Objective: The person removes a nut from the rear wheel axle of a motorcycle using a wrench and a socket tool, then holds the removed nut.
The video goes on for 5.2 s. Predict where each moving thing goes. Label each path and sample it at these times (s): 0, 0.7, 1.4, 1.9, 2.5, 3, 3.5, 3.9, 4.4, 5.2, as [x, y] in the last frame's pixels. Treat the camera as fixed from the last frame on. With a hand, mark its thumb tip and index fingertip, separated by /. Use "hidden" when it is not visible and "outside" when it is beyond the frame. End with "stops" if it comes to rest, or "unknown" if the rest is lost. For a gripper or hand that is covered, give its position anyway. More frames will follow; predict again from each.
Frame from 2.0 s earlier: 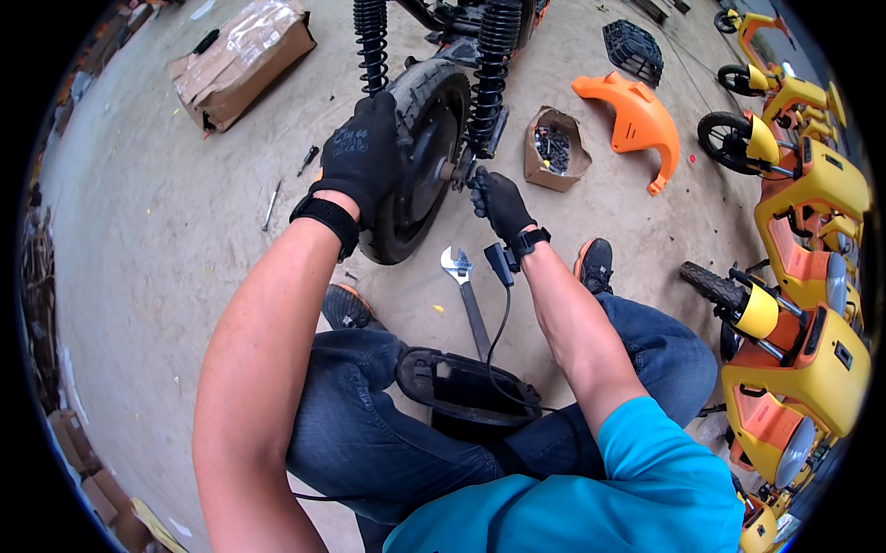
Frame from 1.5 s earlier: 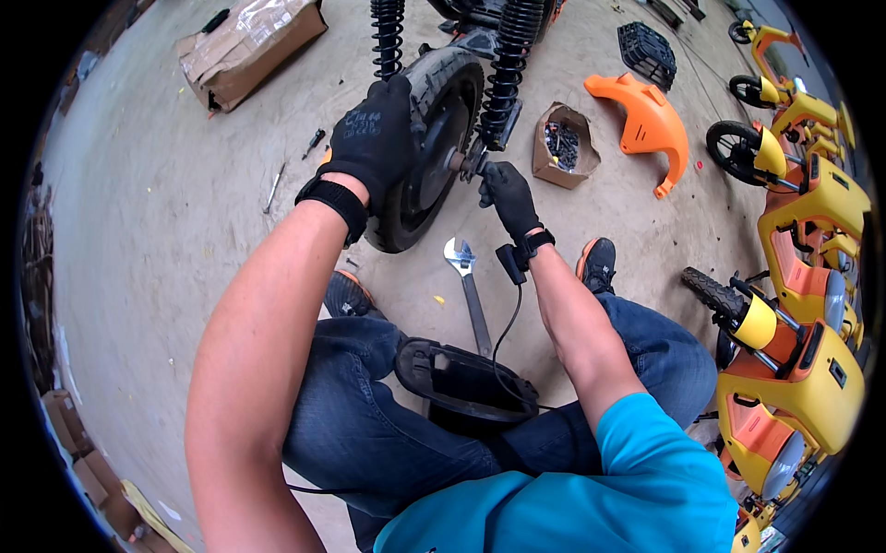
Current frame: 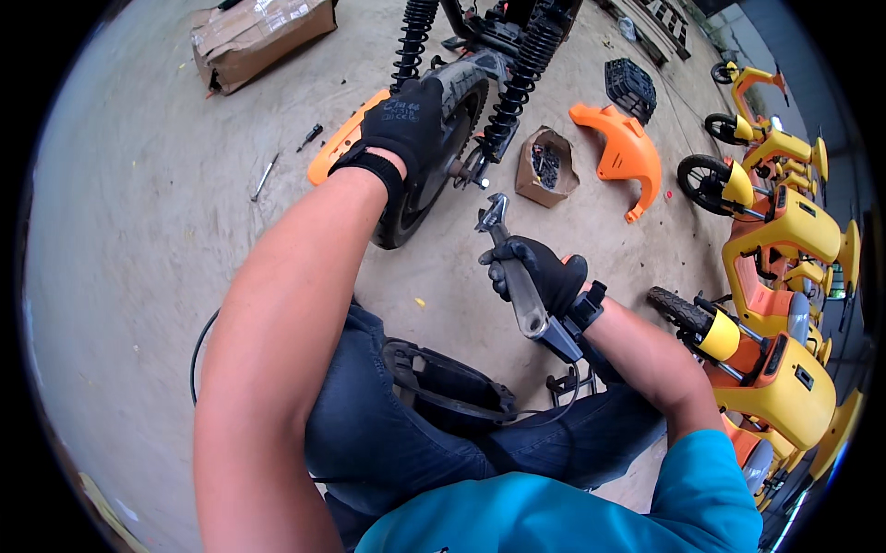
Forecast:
adjustable wrench: [511, 265] [508, 246] [460, 250] [475, 242] [486, 271] [530, 245] [532, 224] [534, 196] [509, 232] [472, 250]
right hand: [499, 248]/[488, 259] [493, 225]/[486, 238] [445, 247]/[450, 256] [455, 253]/[461, 250] [473, 272]/[471, 281] [519, 224]/[502, 245] [518, 198]/[505, 221] [516, 180]/[501, 201] [494, 214]/[491, 229] [462, 253]/[466, 256]

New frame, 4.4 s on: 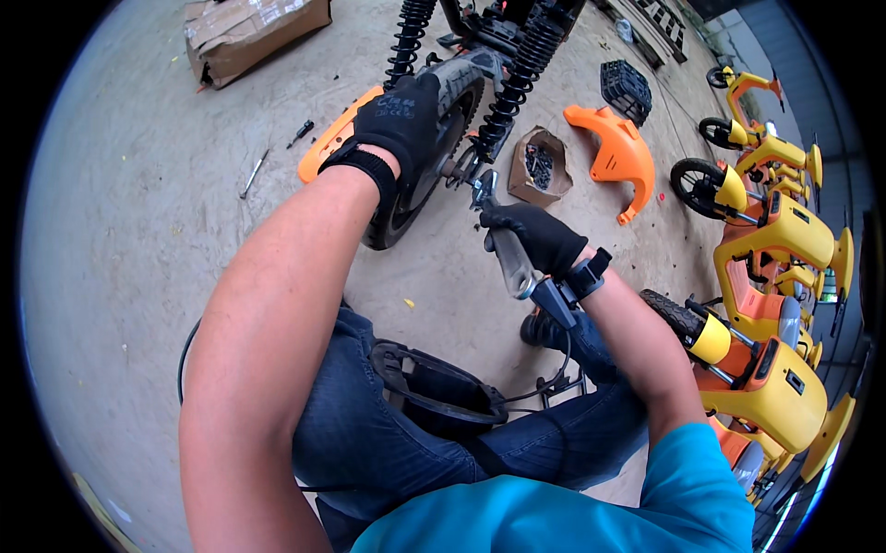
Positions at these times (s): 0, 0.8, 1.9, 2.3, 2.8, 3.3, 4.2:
adjustable wrench: [503, 235] [463, 250] [490, 259] [450, 252] [464, 234] [470, 263] [544, 229]
right hand: [487, 215]/[483, 231] [452, 253]/[457, 256] [476, 250]/[480, 261] [437, 254]/[440, 261] [450, 239]/[455, 234] [459, 256]/[460, 258] [524, 191]/[486, 207]

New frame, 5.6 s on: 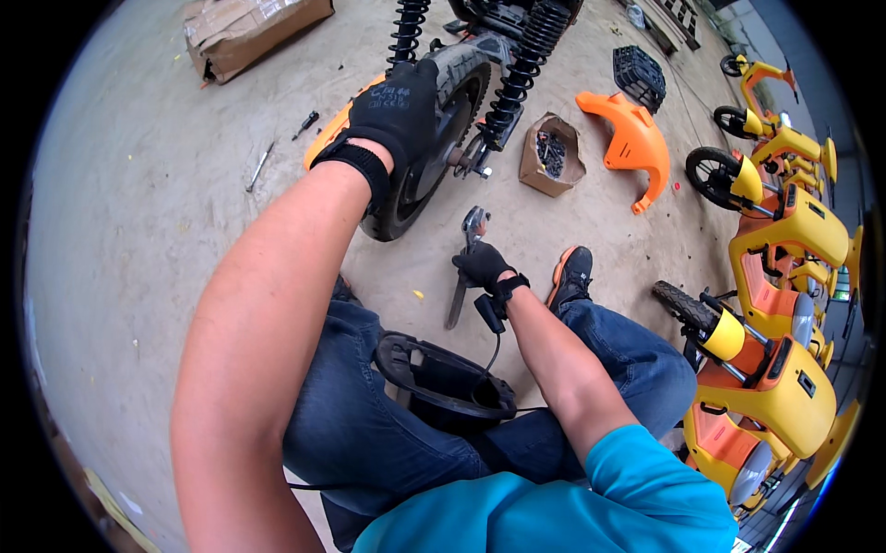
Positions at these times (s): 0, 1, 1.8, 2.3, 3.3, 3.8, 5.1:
adjustable wrench: [465, 265] [459, 294] stops
right hand: [452, 259]/[459, 263] [490, 157]/[479, 185] [489, 160]/[477, 168] [483, 164]/[475, 174] [484, 162]/[471, 173] [488, 158]/[475, 176] [480, 174]/[477, 168]

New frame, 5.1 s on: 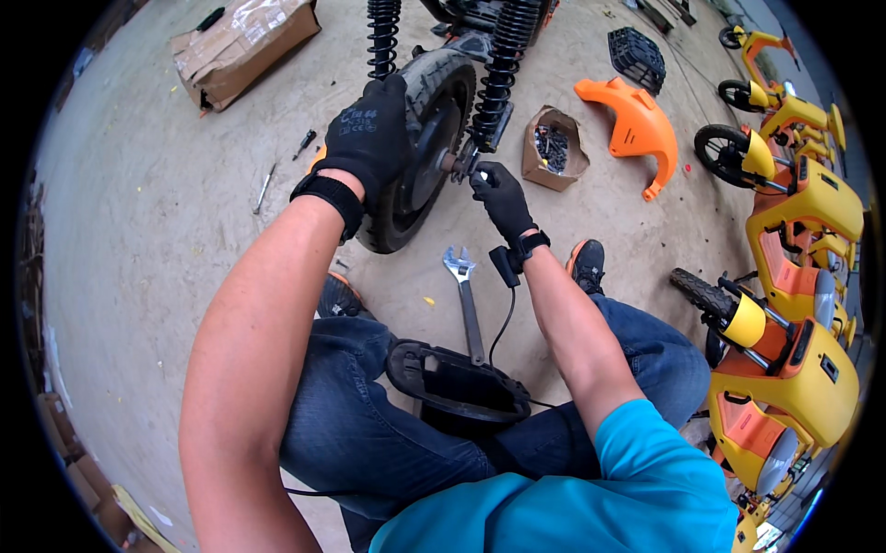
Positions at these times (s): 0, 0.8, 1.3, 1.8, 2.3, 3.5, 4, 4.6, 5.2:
silver flanged axle nut: [482, 176] [476, 174] [476, 175] [489, 178] [497, 172] [458, 180] [452, 178] [489, 185] [489, 190]
right hand: [476, 178]/[474, 171] [483, 174]/[477, 170] [485, 172]/[477, 171] [490, 180]/[486, 169] [505, 180]/[493, 162] [466, 198]/[457, 159] [465, 195]/[455, 161] [496, 190]/[489, 162] [496, 196]/[494, 161]

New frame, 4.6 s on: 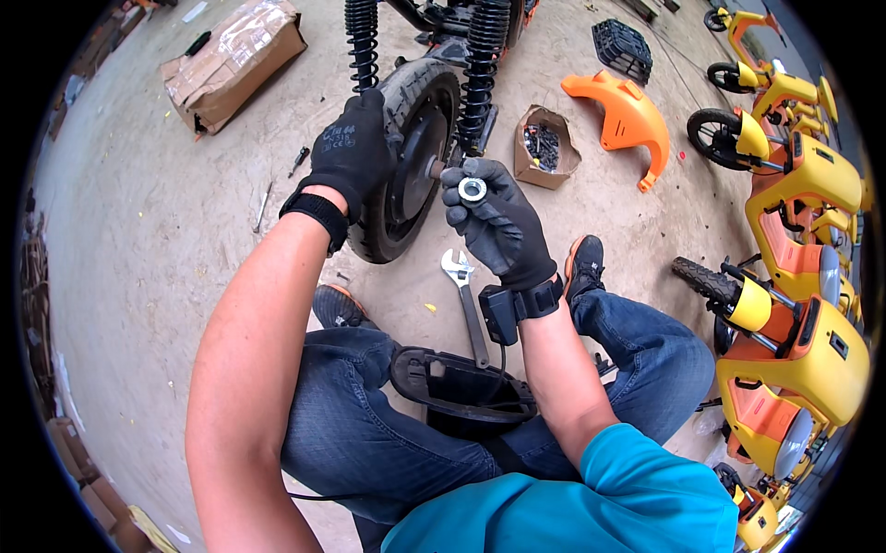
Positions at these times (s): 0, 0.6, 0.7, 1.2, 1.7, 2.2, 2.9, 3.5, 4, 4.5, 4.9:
silver flanged axle nut: [472, 189] [473, 194] [475, 186] [505, 186] hidden hidden hidden hidden hidden hidden hidden
right hand: [480, 194]/[471, 167] [480, 200]/[476, 166] [482, 197]/[480, 158] [509, 186]/[499, 177] [484, 200]/[474, 196] [456, 214]/[458, 185] [462, 217]/[464, 184] [472, 206]/[478, 180] [460, 236]/[460, 234] [483, 256]/[485, 253] [478, 190]/[469, 199]

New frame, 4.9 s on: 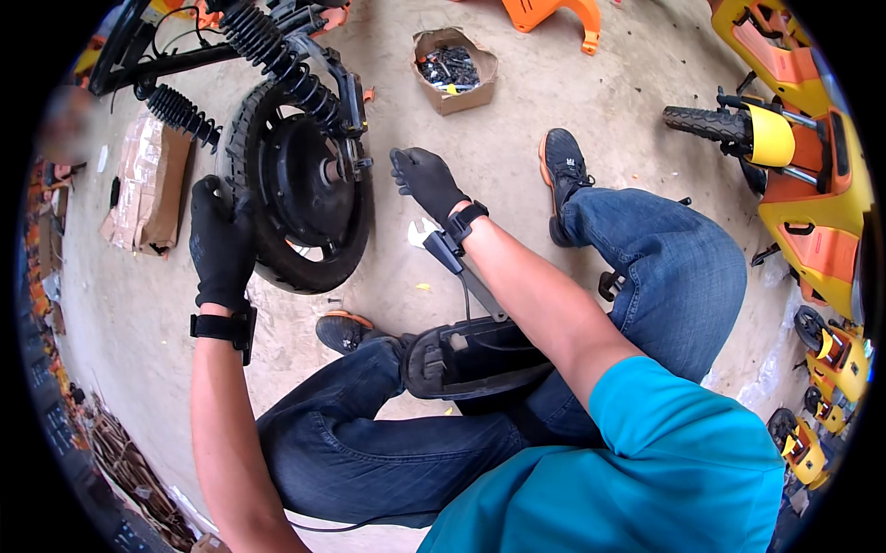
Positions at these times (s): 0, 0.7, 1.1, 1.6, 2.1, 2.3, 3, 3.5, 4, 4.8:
adjustable wrench: [461, 271] [461, 271] [461, 271] [461, 271] [458, 263] [461, 258] [390, 214] [382, 226] [421, 243] [416, 257]
left hand: [246, 195]/[221, 180] [247, 192]/[220, 178] [247, 192]/[222, 177] [263, 202]/[230, 191] [271, 201]/[241, 204] [272, 202]/[241, 204] [269, 201]/[239, 201] [270, 199]/[237, 202] stops
right hand: [395, 157]/[395, 170] [350, 139]/[354, 153] [352, 136]/[353, 149] [415, 183]/[422, 194] [452, 258]/[457, 251] [442, 259]/[455, 244] [373, 185]/[365, 203] [360, 202]/[360, 222] [402, 227]/[415, 227] [354, 144]/[359, 161]

